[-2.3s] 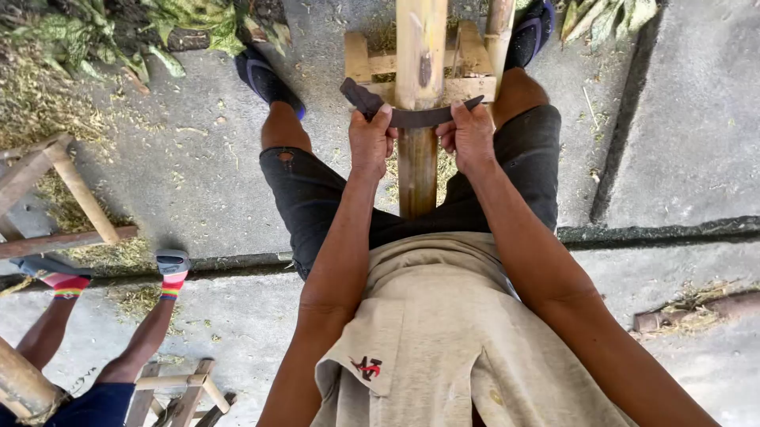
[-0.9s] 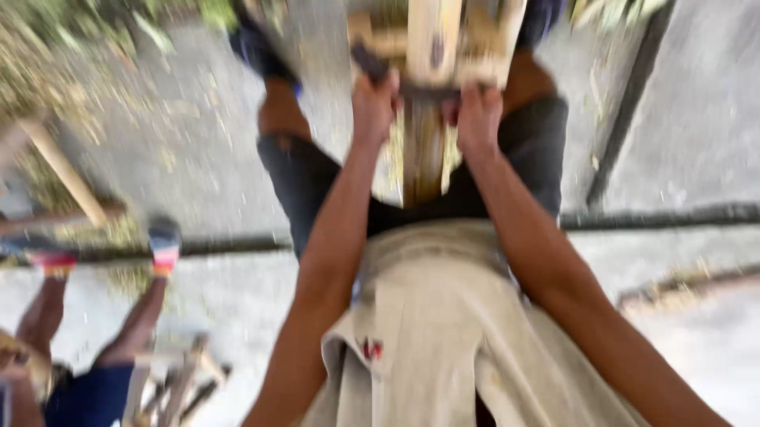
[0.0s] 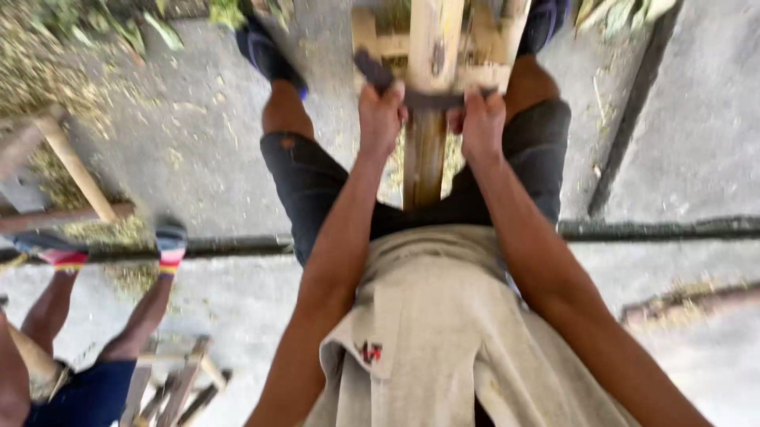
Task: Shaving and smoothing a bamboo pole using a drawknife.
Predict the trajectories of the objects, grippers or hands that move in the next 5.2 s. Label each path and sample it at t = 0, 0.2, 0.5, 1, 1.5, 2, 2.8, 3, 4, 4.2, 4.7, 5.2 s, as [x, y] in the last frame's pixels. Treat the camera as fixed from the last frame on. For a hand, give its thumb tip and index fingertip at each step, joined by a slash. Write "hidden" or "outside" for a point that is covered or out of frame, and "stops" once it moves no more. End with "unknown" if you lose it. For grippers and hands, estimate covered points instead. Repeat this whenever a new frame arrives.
curved dark drawknife blade: [424, 100] [424, 97] [419, 92] [423, 98] [423, 97] [425, 100] [429, 102] [431, 98] [427, 95] [431, 82] [432, 99] [432, 94]
left hand: [402, 84]/[397, 91] [400, 83]/[393, 92] [397, 76]/[392, 84] [399, 83]/[391, 85] [399, 82]/[390, 88] [399, 84]/[394, 89] [405, 78]/[399, 80] [405, 75]/[399, 80] [403, 74]/[395, 67] [405, 65]/[398, 68] [406, 83]/[401, 86] [407, 77]/[400, 80]
right hand: [469, 90]/[463, 103] [470, 90]/[467, 96] [464, 83]/[457, 93] [470, 90]/[468, 84] [471, 87]/[467, 85] [470, 88]/[470, 93] [475, 85]/[471, 94] [474, 89]/[465, 102] [474, 85]/[474, 68] [480, 74]/[475, 78] [477, 92]/[474, 90] [477, 88]/[469, 94]

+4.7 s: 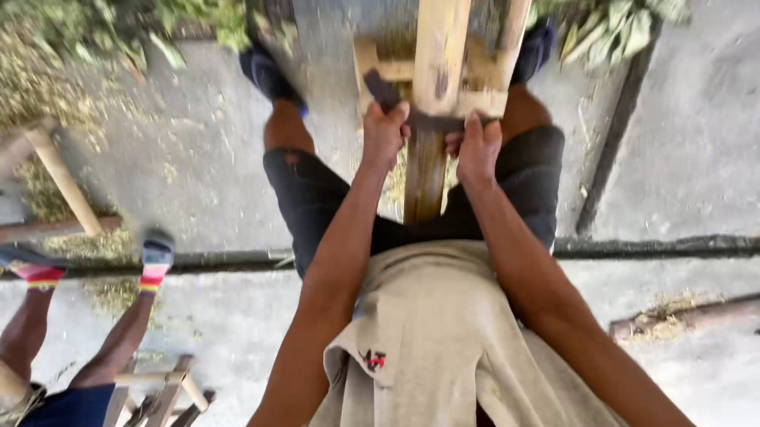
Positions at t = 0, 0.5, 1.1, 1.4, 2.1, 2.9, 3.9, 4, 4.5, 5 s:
curved dark drawknife blade: [430, 121] [430, 116] [427, 113] [428, 95] [423, 80] [318, 155] [358, 148] [370, 145] [405, 120] [411, 96]
left hand: [405, 105]/[400, 108] [408, 99]/[400, 102] [401, 95]/[397, 103] [406, 87]/[403, 93] [396, 78]/[395, 84] [293, 157]/[293, 163] [328, 142]/[323, 147] [340, 133]/[342, 140] [371, 99]/[369, 109] [385, 106]/[366, 98]
right hand: [472, 116]/[469, 114] [472, 113]/[464, 118] [472, 97]/[464, 103] [477, 94]/[469, 93] [469, 70]/[461, 70] [416, 188]/[401, 167] [429, 174]/[431, 143] [433, 165]/[444, 135] [447, 139]/[463, 114] [454, 103]/[457, 100]

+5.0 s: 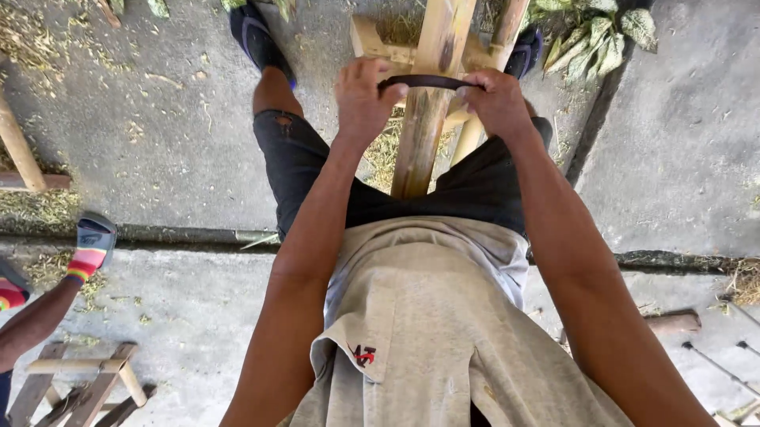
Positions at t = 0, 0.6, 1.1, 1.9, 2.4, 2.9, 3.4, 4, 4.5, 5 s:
curved dark drawknife blade: [422, 81] [430, 85] [425, 95] [422, 106] [429, 91] [426, 101] [425, 96] [414, 88] [420, 132] [424, 124]
left hand: [398, 85]/[380, 76] [410, 85]/[399, 71] [405, 89]/[399, 70] [400, 104]/[383, 83] [408, 98]/[394, 93] [405, 107]/[391, 100] [404, 102]/[395, 95] [397, 105]/[385, 110] [404, 133]/[388, 126] [405, 109]/[409, 122]
right hand: [459, 94]/[461, 93] [462, 75]/[468, 62] [457, 83]/[463, 66] [454, 88]/[462, 79] [453, 96]/[466, 93] [456, 112]/[467, 105] [455, 105]/[465, 90] [438, 81]/[447, 78] [448, 140]/[454, 137] [472, 135]/[459, 121]

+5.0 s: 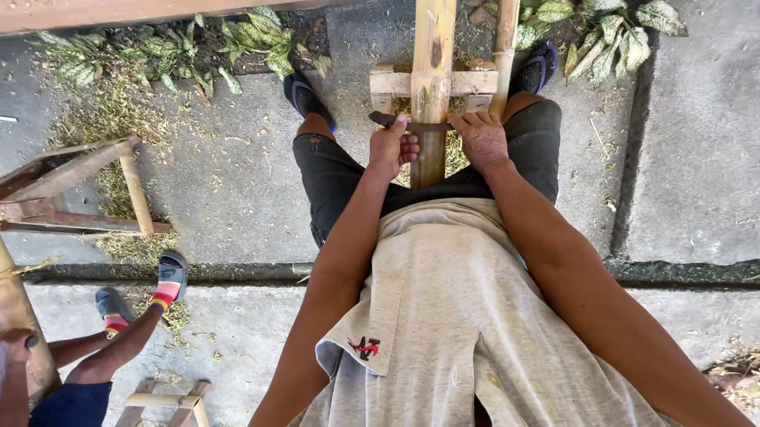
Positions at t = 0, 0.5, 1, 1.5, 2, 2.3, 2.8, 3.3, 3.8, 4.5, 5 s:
curved dark drawknife blade: [422, 127] [403, 116] [420, 132] [420, 151] [405, 143] [418, 134] [418, 122] [421, 122] [419, 121] [419, 117] [419, 131]
left hand: [403, 116]/[410, 129] [380, 113]/[377, 114] [397, 136]/[393, 131] [396, 148]/[395, 151] [387, 137]/[385, 142] [397, 126]/[398, 134] [400, 108]/[395, 115] [403, 108]/[398, 114] [404, 106]/[403, 115] [405, 99]/[400, 103] [405, 112]/[396, 117]
right hand: [466, 130]/[451, 119] [488, 122]/[490, 112] [415, 133]/[413, 129] [467, 121]/[469, 122] [484, 113]/[484, 118] [454, 119]/[451, 125] [451, 112]/[451, 118] [453, 112]/[450, 117] [454, 114]/[450, 122] [453, 127]/[451, 135] [454, 124]/[454, 125]

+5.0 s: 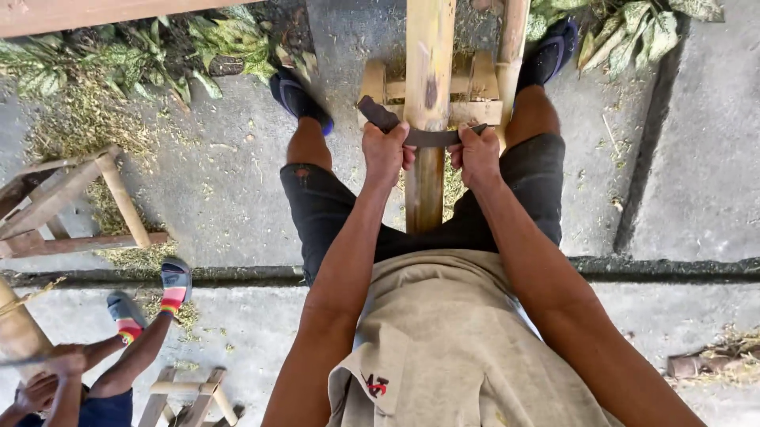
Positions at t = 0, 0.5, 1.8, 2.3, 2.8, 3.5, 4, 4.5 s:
left hand: [404, 121]/[395, 126] [410, 125]/[404, 119] [401, 127]/[394, 115] [396, 126]/[387, 114] [393, 114]/[386, 112] [395, 116]/[392, 119] [400, 124]/[395, 121] [396, 114]/[388, 107]
right hand: [463, 123]/[463, 123] [466, 120]/[468, 115] [462, 112]/[470, 107] [461, 132]/[462, 124] [458, 122]/[456, 121] [461, 124]/[458, 129] [462, 130]/[460, 128] [461, 117]/[461, 115]

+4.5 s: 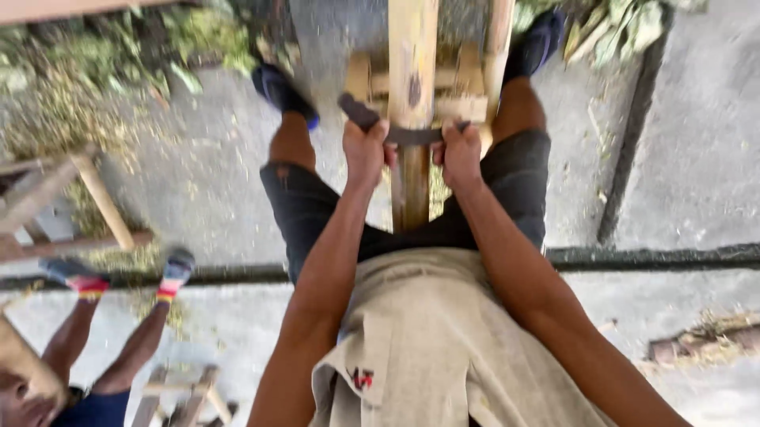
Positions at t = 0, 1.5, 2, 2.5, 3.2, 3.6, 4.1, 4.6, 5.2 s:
curved dark drawknife blade: [405, 135] [402, 141] [404, 145] [403, 145] [404, 142] [402, 141] [407, 144] [407, 157] [401, 153]
left hand: [383, 120]/[375, 114] [378, 131]/[373, 134] [380, 122]/[373, 123] [379, 118]/[372, 121] [383, 118]/[375, 108] [381, 126]/[374, 125] [387, 125]/[379, 126] [383, 129]/[381, 132] [383, 145]/[373, 146]
right hand: [447, 122]/[447, 121] [448, 123]/[445, 127] [447, 139]/[445, 144] [445, 134]/[445, 135] [447, 131]/[450, 116] [443, 136]/[443, 145] [451, 136]/[448, 148] [446, 162]/[446, 155] [444, 139]/[439, 143]

